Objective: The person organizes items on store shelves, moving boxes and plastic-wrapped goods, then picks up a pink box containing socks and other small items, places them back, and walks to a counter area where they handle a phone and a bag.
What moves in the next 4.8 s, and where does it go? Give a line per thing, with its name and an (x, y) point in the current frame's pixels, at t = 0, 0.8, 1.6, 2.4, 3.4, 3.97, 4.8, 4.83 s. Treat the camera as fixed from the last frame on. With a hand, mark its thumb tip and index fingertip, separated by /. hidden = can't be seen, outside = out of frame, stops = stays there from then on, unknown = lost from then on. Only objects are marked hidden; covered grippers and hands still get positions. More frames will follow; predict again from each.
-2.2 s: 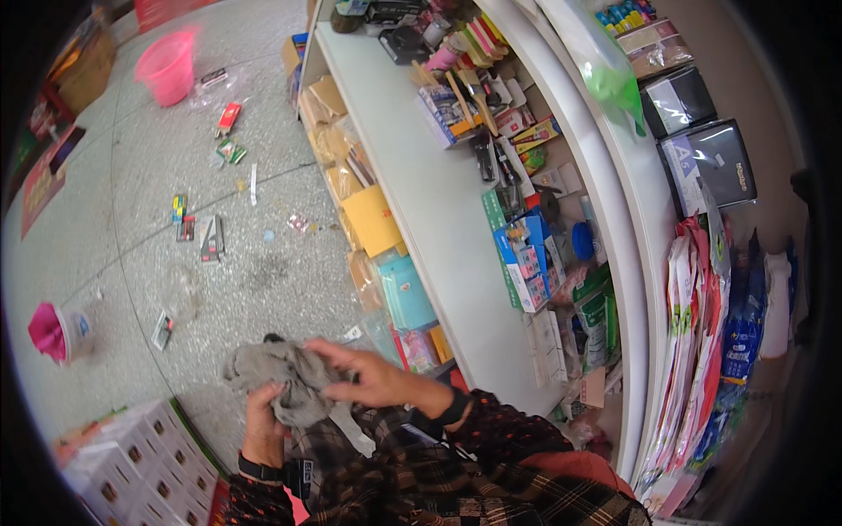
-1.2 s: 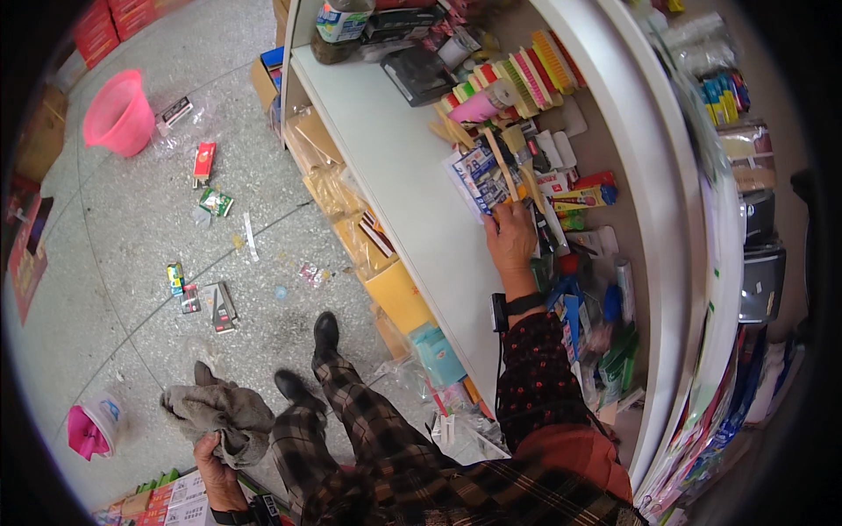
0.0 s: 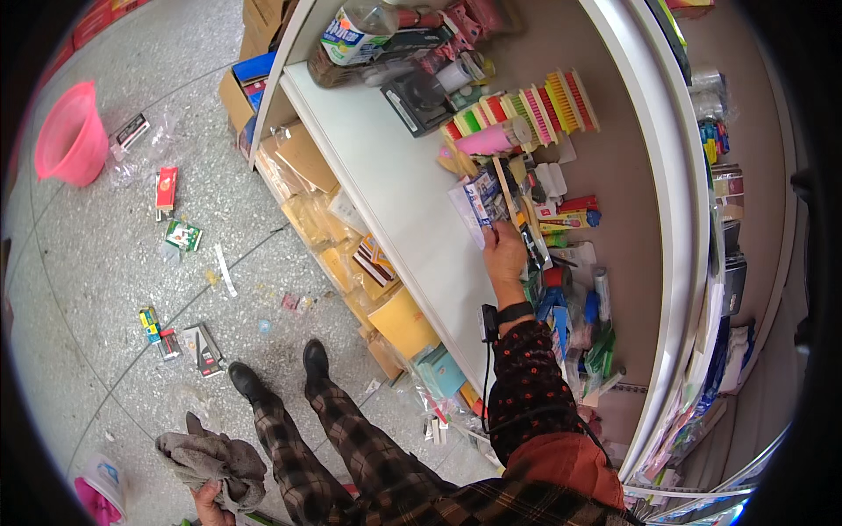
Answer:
gray cleaning cloth: (214, 463) (232, 459) (378, 353) (247, 396) hidden (245, 432) stops
pink tube container: (492, 138) (484, 137) (234, 344) (257, 355) (548, 340) (573, 264) (563, 278) (562, 277)
left hand: (214, 482)/(200, 451) (234, 479)/(211, 446) (326, 367)/(347, 291) (216, 370)/(244, 346) unknown
right hand: (487, 230)/(492, 228) (492, 122)/(520, 120) (373, 310)/(377, 284) (302, 402)/(325, 356) (558, 338)/(574, 326) (590, 259)/(608, 259) (573, 273)/(581, 273) (572, 274)/(582, 274)

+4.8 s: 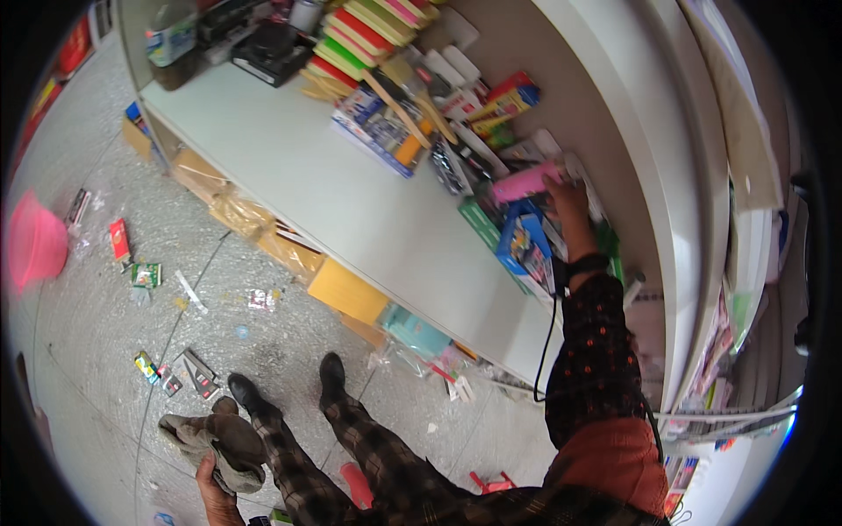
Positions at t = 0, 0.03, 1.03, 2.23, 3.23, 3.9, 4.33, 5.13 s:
gray cleaning cloth: (218, 443) (217, 443) (204, 454) (199, 463) (144, 446) (108, 407) (108, 408) (85, 380)
pink tube container: (528, 181) (526, 182) (528, 180) (536, 179) (511, 225) outside (333, 8) outside
left hand: (204, 455)/(210, 431) (205, 455)/(211, 431) (198, 468)/(198, 444) (192, 472)/(194, 446) (135, 454)/(139, 430) (94, 416)/(106, 398) (91, 413)/(104, 398) (74, 384)/(86, 373)
right hand: (542, 175)/(556, 174) (541, 177)/(558, 175) (401, 161)/(405, 149) (573, 190)/(592, 181) (547, 214)/(562, 194) outside (354, 4)/outside (265, 171)/(274, 134)

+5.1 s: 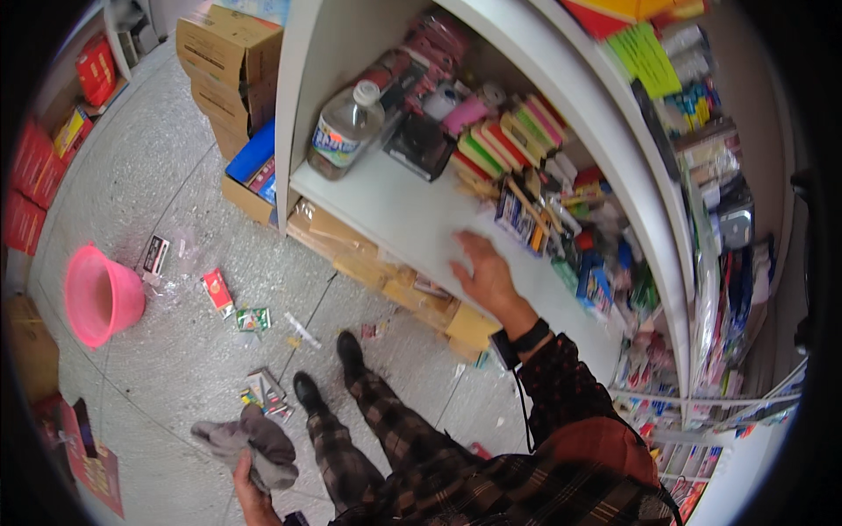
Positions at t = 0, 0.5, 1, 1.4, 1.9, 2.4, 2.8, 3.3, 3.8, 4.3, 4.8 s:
gray cleaning cloth: (251, 444) (338, 376) (504, 304) (551, 343) (478, 495) (465, 503) (482, 497) (565, 486) (682, 378) (677, 391) (691, 392)
left hand: (243, 453)/(245, 436) (339, 411)/(356, 389) (633, 388)/(654, 358) (697, 361)/(710, 343) (717, 360)/(730, 343) (700, 361)/(708, 354) (697, 387)/(701, 384) (688, 411)/(691, 410) (687, 417)/(689, 418) (687, 393)/(687, 392) (684, 399)/(685, 398)
right hand: (454, 266)/(456, 237) (356, 425)/(360, 377) (505, 340)/(527, 321) (554, 369)/(566, 362) (482, 499)/(481, 500) (466, 513)/(461, 511) (485, 507)/(480, 506) (571, 491)/(571, 489) (682, 405)/(693, 395) (680, 408)/(686, 402) (694, 402)/(697, 398)

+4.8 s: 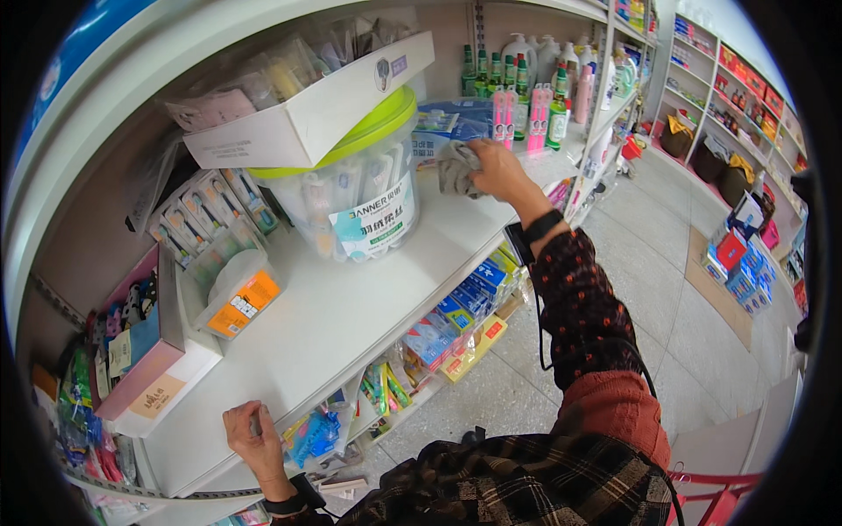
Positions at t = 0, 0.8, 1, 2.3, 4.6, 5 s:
gray cleaning cloth: (459, 172) (506, 176) (446, 202) (429, 212) hidden hidden
left hand: (259, 413)/(256, 408) (258, 406)/(256, 402) (258, 407)/(256, 403) (366, 447)/(369, 438) unknown
right hand: (476, 173)/(469, 155) (521, 186)/(511, 156) (466, 225)/(458, 196) (539, 488)/(539, 487) (399, 521)/outside (378, 518)/(374, 517)

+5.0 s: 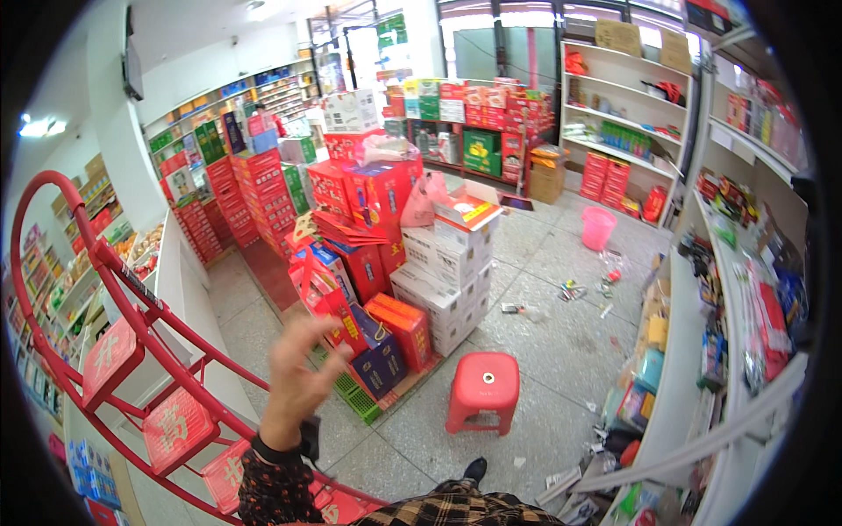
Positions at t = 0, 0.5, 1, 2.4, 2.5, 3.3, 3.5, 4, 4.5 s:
pink bag with black handles: (424, 200) (424, 200) (424, 200) (432, 195) (429, 206) (425, 207) (422, 213) (423, 228) (423, 224)
black smartphone: hidden hidden hidden hidden hidden (433, 203) (433, 203) (423, 232) (425, 227)
left hand: (346, 351)/(334, 327) (427, 447)/(430, 466) (501, 380)/(508, 395) (480, 185)/(473, 185) (478, 179)/(470, 178) (457, 206)/(457, 205) (457, 204)/(458, 204) (456, 205)/(455, 206) (453, 204)/(450, 204)
right hand: (538, 525)/(542, 519) (585, 408)/(586, 405) (617, 358)/(614, 360) (444, 174)/(437, 169) (435, 180)/(428, 177) (448, 185)/(445, 186) (431, 195)/(429, 199) (423, 231)/(417, 229) (431, 223)/(426, 228)

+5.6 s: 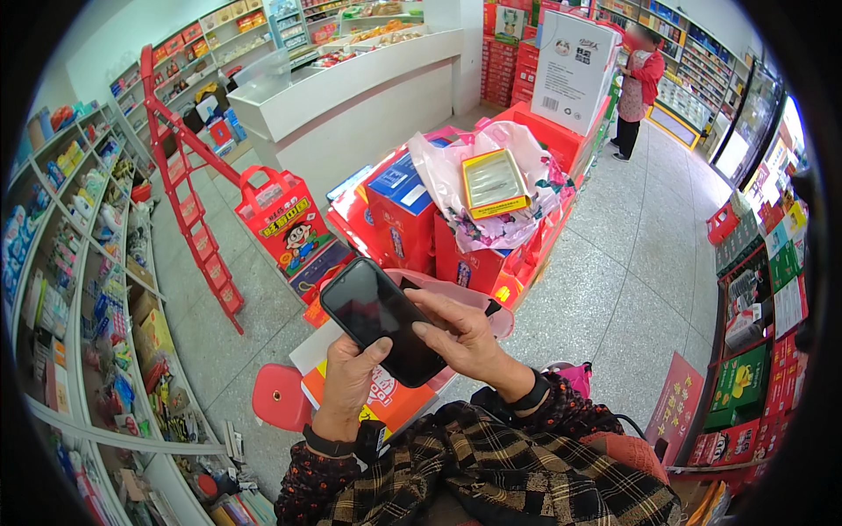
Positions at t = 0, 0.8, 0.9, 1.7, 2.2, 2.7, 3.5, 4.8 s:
pink bag with black handles: (460, 300) (460, 300) (460, 300) (460, 300) (460, 300) (460, 300) (412, 306) (408, 306)
black smartphone: (383, 321) (401, 335) (402, 336) (410, 334) (426, 336) (436, 287) (442, 311) (443, 315)
left hand: (387, 338)/(388, 320) (404, 372)/(406, 345) (404, 372)/(406, 345) (416, 372)/(420, 349) (437, 371)/(441, 351) (420, 349)/(416, 311) (401, 384)/(404, 376) (394, 385)/(409, 364)
right hand: (420, 332)/(409, 295) (442, 335)/(429, 304) (442, 335)/(430, 303) (447, 334)/(438, 301) (463, 331)/(455, 302) (465, 280)/(452, 261) (456, 311)/(451, 282) (438, 343)/(440, 329)

